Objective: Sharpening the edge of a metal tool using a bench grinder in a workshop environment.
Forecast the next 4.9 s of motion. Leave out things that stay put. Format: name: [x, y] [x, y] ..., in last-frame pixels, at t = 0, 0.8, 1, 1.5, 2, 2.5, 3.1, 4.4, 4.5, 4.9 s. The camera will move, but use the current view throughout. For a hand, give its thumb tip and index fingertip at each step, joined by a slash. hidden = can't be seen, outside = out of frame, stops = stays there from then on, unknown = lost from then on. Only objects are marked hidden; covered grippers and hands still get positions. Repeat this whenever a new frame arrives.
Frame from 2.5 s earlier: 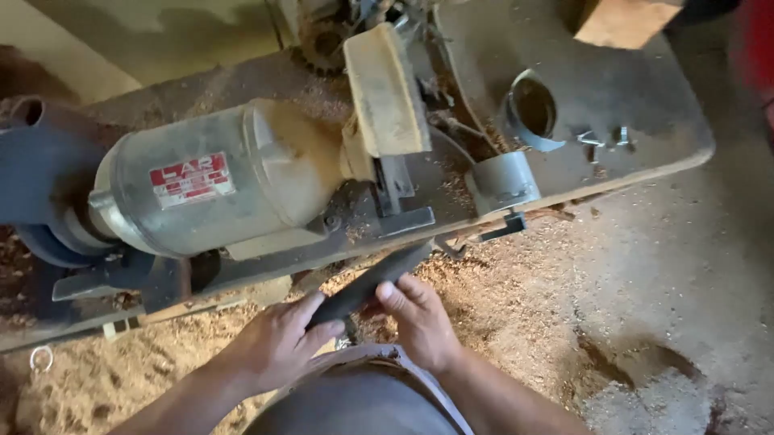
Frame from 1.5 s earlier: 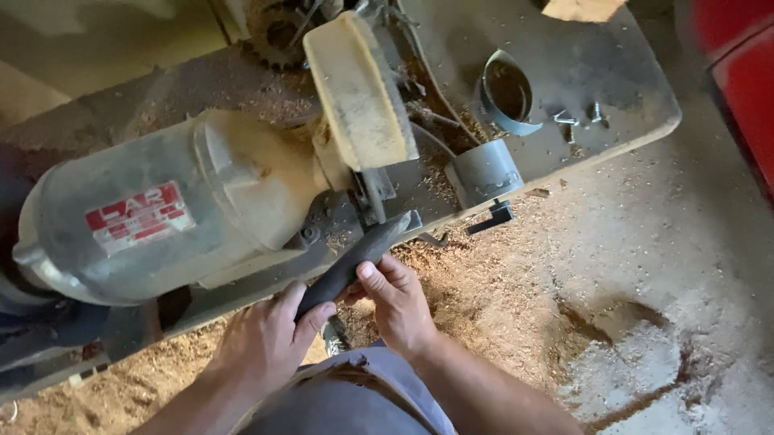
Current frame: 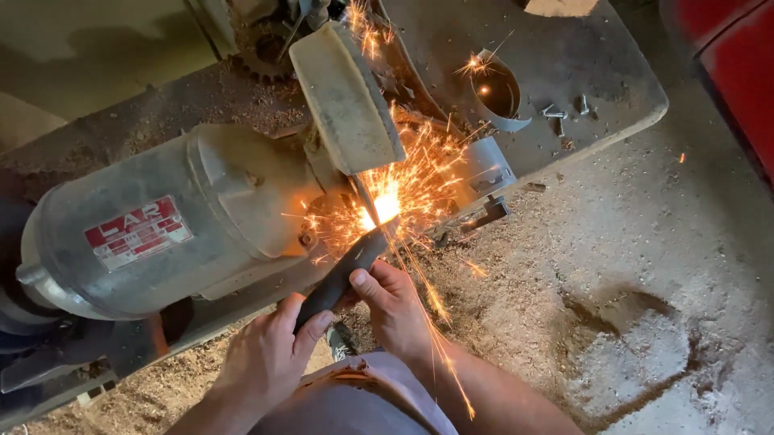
dark pointed metal chisel blade: [345, 274] [337, 280] [336, 282] [333, 283] [331, 285] [348, 312] [350, 335] [347, 332] [347, 320] [349, 272]
left hand: [326, 317]/[302, 318] [317, 326]/[296, 328] [317, 326]/[296, 328] [315, 327]/[296, 332] [314, 331]/[299, 322] [305, 353]/[296, 328] [305, 372]/[295, 348] [300, 383]/[299, 345] [314, 361]/[297, 342] [317, 325]/[303, 292]
right hand: [356, 273]/[343, 288] [343, 283]/[328, 292] [340, 283]/[327, 293] [339, 287]/[322, 291] [336, 289]/[321, 293] [342, 325]/[321, 302] [354, 353]/[324, 316] [351, 344]/[341, 350] [353, 330]/[344, 339] [359, 277]/[349, 284]

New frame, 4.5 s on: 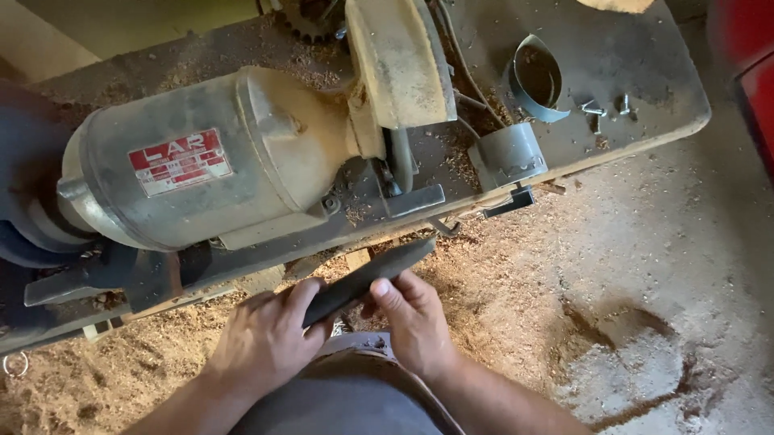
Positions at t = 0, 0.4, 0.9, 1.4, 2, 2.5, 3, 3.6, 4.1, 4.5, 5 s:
dark pointed metal chisel blade: [368, 278] [373, 234] [378, 224] [370, 229] [361, 234] [357, 236] [355, 238] [353, 239] [368, 232] [384, 225] [383, 225]
left hand: [328, 314]/[315, 293] [335, 281]/[323, 249] [335, 272]/[324, 244] [333, 275]/[327, 226] [323, 288]/[308, 264] [323, 291]/[307, 263] [323, 293]/[305, 262] [318, 293]/[303, 266] [333, 287]/[314, 265] [350, 277]/[334, 249] [350, 276]/[334, 243]
right hand: [375, 285]/[363, 295] [385, 237]/[372, 243] [390, 224]/[376, 235] [380, 229]/[370, 245] [371, 232]/[359, 248] [366, 233]/[353, 246] [365, 236]/[351, 246] [365, 238]/[350, 248] [378, 232]/[374, 251] [396, 223]/[381, 244] [395, 223]/[384, 247]

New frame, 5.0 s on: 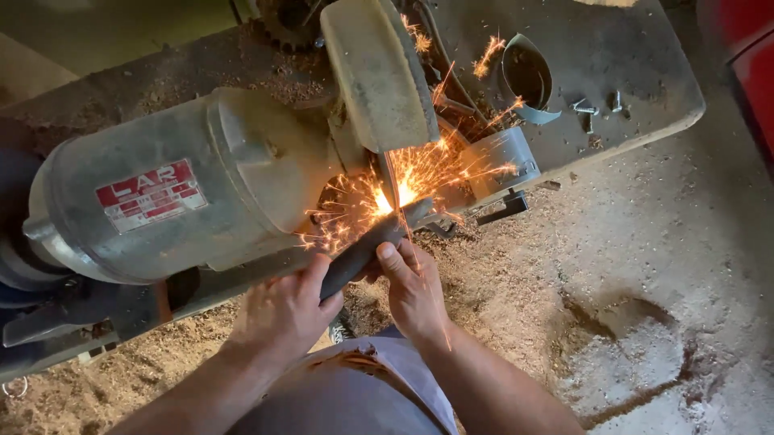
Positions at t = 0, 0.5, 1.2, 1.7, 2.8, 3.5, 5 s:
dark pointed metal chisel blade: [371, 245] [357, 253] [347, 258] [344, 263] [375, 244] [347, 261] [327, 350]
left hand: [341, 298]/[323, 263] [326, 304]/[308, 286] [317, 313]/[299, 286] [317, 319]/[298, 287] [344, 298]/[324, 273] [322, 318]/[302, 293] [280, 376]/[284, 354]
right hand: [382, 246]/[372, 270] [366, 255]/[355, 268] [355, 262]/[342, 276] [350, 265]/[334, 278] [385, 246]/[368, 260] [354, 265]/[343, 282] [326, 369]/[306, 358]

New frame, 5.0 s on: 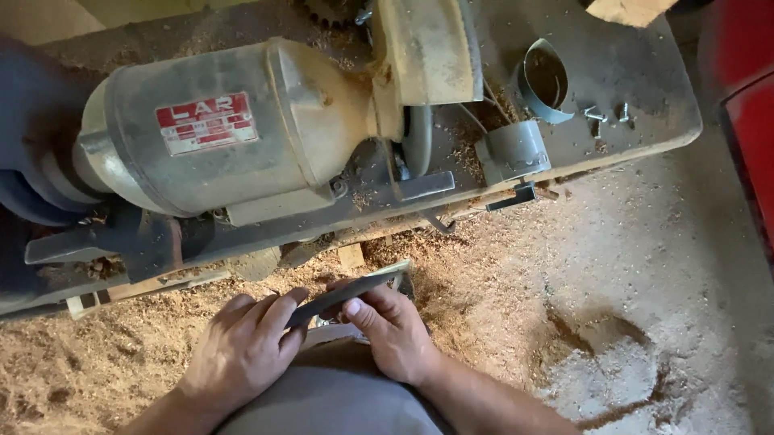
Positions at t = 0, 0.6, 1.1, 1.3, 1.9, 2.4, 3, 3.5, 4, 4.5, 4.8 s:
dark pointed metal chisel blade: [346, 292] [406, 297] [437, 292] [437, 295] [432, 283] [478, 227] [474, 195] [472, 191] [474, 189] [485, 189] [489, 188]
left hand: [296, 317]/[304, 294] [377, 326]/[358, 303] [372, 317]/[396, 285] [380, 319]/[399, 290] [451, 280]/[454, 250] [516, 229]/[537, 224] [482, 204]/[519, 208] [481, 195]/[515, 202] [485, 191]/[516, 206] [497, 190]/[521, 206] [501, 191]/[525, 205]
right hand: [348, 303]/[328, 296] [412, 312]/[401, 317] [437, 307]/[412, 276] [436, 308]/[412, 277] [448, 309]/[421, 255] [527, 257]/[527, 249] [525, 217]/[539, 225] [523, 213]/[521, 215] [526, 211]/[523, 217] [537, 211]/[538, 215] [539, 211]/[539, 216]

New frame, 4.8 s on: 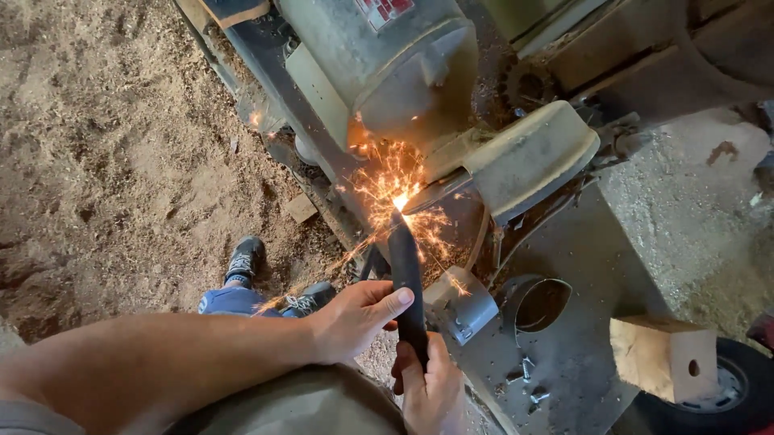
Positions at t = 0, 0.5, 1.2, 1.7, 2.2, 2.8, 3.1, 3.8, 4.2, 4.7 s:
dark pointed metal chisel blade: [408, 284] [408, 285] [401, 271] [407, 275] [400, 263] [399, 260] [401, 269] [406, 283] [408, 288] [409, 291]
left hand: [408, 292]/[405, 324] [410, 295]/[409, 325] [402, 277]/[404, 310] [410, 283]/[385, 311] [402, 270]/[377, 300] [403, 268]/[375, 293] [404, 277]/[394, 315] [410, 291]/[394, 320] [415, 295]/[408, 332] [414, 299]/[393, 327]
right hand: [405, 342]/[401, 347] [405, 343]/[402, 352] [399, 328]/[393, 329] [401, 333]/[398, 331] [402, 330]/[398, 329] [399, 324]/[395, 327] [401, 336]/[398, 330] [404, 343]/[403, 350] [404, 346]/[405, 350] [405, 351]/[406, 361]

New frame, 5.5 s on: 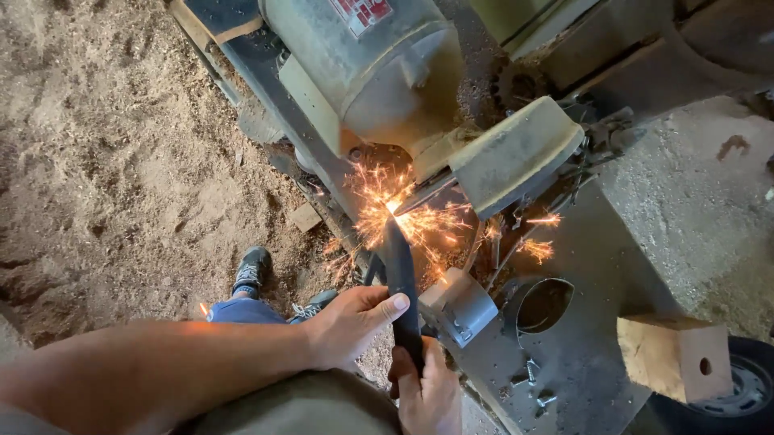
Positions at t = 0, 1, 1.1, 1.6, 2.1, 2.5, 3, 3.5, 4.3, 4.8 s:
dark pointed metal chisel blade: [402, 289] [390, 264] [388, 263] [392, 269] [398, 280] [400, 285] [403, 290] [403, 291] [392, 268] [389, 264]
left hand: [407, 298]/[398, 328] [392, 268]/[376, 307] [390, 267]/[363, 299] [394, 276]/[371, 307] [403, 286]/[375, 313] [407, 291]/[376, 316] [410, 296]/[384, 325] [408, 298]/[392, 329] [398, 274]/[398, 317] [393, 267]/[376, 307]
right hand: [400, 350]/[400, 354] [388, 327]/[385, 328] [387, 324]/[384, 327] [390, 331]/[387, 343] [397, 340]/[394, 349] [399, 344]/[397, 354] [400, 350]/[398, 355] [399, 349]/[399, 356] [392, 329]/[387, 330] [388, 325]/[385, 330]

